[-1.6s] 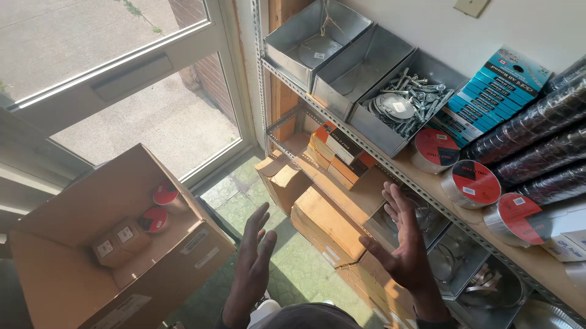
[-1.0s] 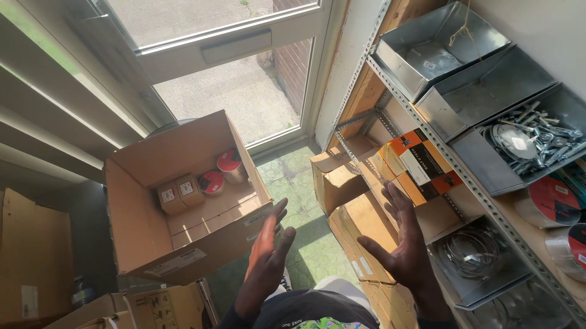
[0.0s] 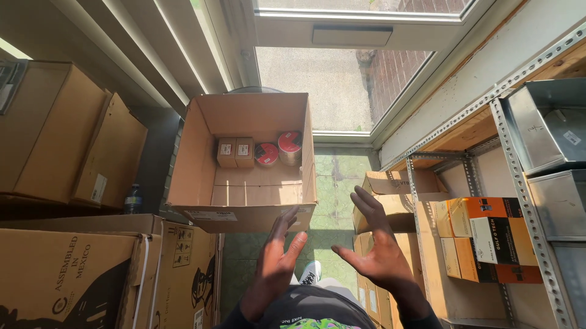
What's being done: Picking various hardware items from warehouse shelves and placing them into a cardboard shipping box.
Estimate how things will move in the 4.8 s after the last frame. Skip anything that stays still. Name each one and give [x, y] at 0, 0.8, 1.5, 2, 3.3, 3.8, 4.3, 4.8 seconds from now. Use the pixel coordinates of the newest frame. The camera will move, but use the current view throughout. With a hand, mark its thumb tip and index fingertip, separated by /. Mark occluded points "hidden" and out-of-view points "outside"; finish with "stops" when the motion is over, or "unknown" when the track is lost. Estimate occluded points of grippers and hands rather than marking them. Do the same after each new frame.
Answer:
small labeled cardboard box: [244, 153] [244, 153] [244, 153] [247, 148] [247, 153] [235, 147] [250, 152] [296, 161]
left hand: [304, 234]/[300, 206] [247, 194]/[245, 182] [212, 129]/[216, 138] [212, 129]/[218, 139] [206, 140]/[212, 150] [204, 140]/[207, 148] [224, 143]/[228, 141] [275, 151]/[284, 142]
right hand: [334, 248]/[352, 196] [289, 214]/[282, 176] [228, 158]/[220, 132] [237, 153]/[239, 132] [238, 157]/[236, 133] [224, 152]/[226, 110] [238, 159]/[249, 101] [273, 179]/[324, 119]

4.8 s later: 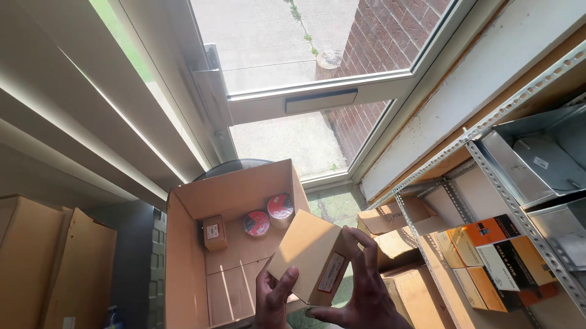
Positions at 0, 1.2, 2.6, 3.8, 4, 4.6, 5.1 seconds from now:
small labeled cardboard box: [309, 258] outside outside outside outside outside outside
left hand: [295, 268]/[296, 247] outside outside outside outside outside outside
right hand: [307, 313]/[347, 232] outside outside outside outside outside outside

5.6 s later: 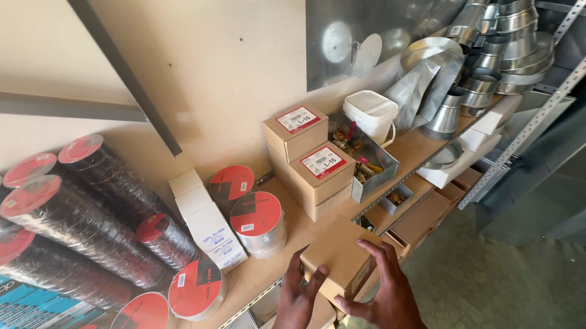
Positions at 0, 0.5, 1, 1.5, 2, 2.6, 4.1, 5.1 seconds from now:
small labeled cardboard box: [342, 260] [345, 187] [314, 105] [294, 101] [295, 102] [289, 108] stops
left hand: [324, 265]/[318, 246] [331, 222]/[307, 197] [316, 226]/[297, 206] [297, 236]/[278, 215] [301, 232]/[284, 214] [299, 249]/[281, 226] outside/[221, 324] outside
right hand: [339, 298]/[359, 241] [341, 216]/[362, 167] [304, 128]/[328, 89] [283, 121]/[306, 88] [280, 129]/[310, 83] [302, 152]/[339, 102] [273, 299]/[294, 242] outside/[224, 270]

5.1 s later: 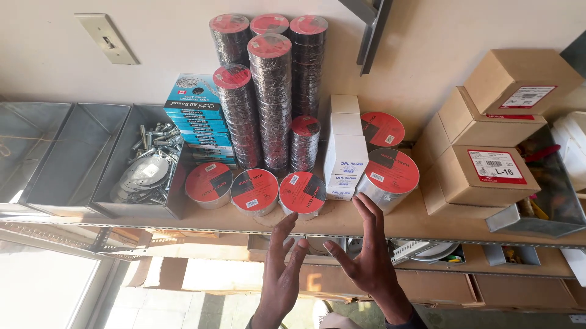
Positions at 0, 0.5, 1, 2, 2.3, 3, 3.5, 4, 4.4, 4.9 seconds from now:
left hand: [302, 240]/[296, 214] [282, 238]/[270, 218] [257, 266]/[242, 247] outside outside outside outside outside outside outside
right hand: [328, 242]/[355, 197] [320, 232]/[332, 186] [297, 242]/[297, 196] outside/[170, 282] outside/[135, 319] outside outside outside outside outside

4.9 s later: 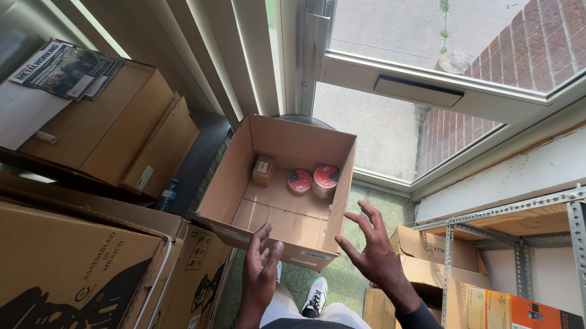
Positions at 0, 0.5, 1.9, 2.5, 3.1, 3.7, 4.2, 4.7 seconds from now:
small labeled cardboard box: [264, 170] [264, 170] [263, 164] [266, 165] [268, 160] [307, 183] [345, 209] [382, 247]
left hand: [279, 245]/[272, 225] [261, 192]/[254, 178] [246, 169]/[242, 166] [244, 182]/[238, 175] [248, 164]/[244, 162] [292, 167]/[300, 156] [336, 194]/[348, 181] [380, 238]/[387, 221]
right hand: [337, 240]/[344, 217] [296, 199]/[304, 179] [248, 163]/[270, 151] [254, 166]/[268, 152] [261, 154]/[276, 137] [305, 184]/[333, 163] [348, 219]/[382, 199] [396, 264]/[430, 246]

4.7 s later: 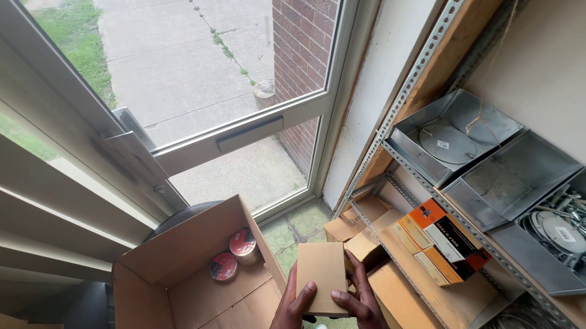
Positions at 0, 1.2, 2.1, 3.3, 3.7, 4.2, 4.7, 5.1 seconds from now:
small labeled cardboard box: [321, 278] [401, 308] outside outside outside outside outside outside
left hand: [312, 281]/[307, 258] [396, 304]/[388, 277] outside outside outside outside outside outside
right hand: [337, 293]/[345, 249] [421, 328]/[434, 293] outside outside outside outside outside outside

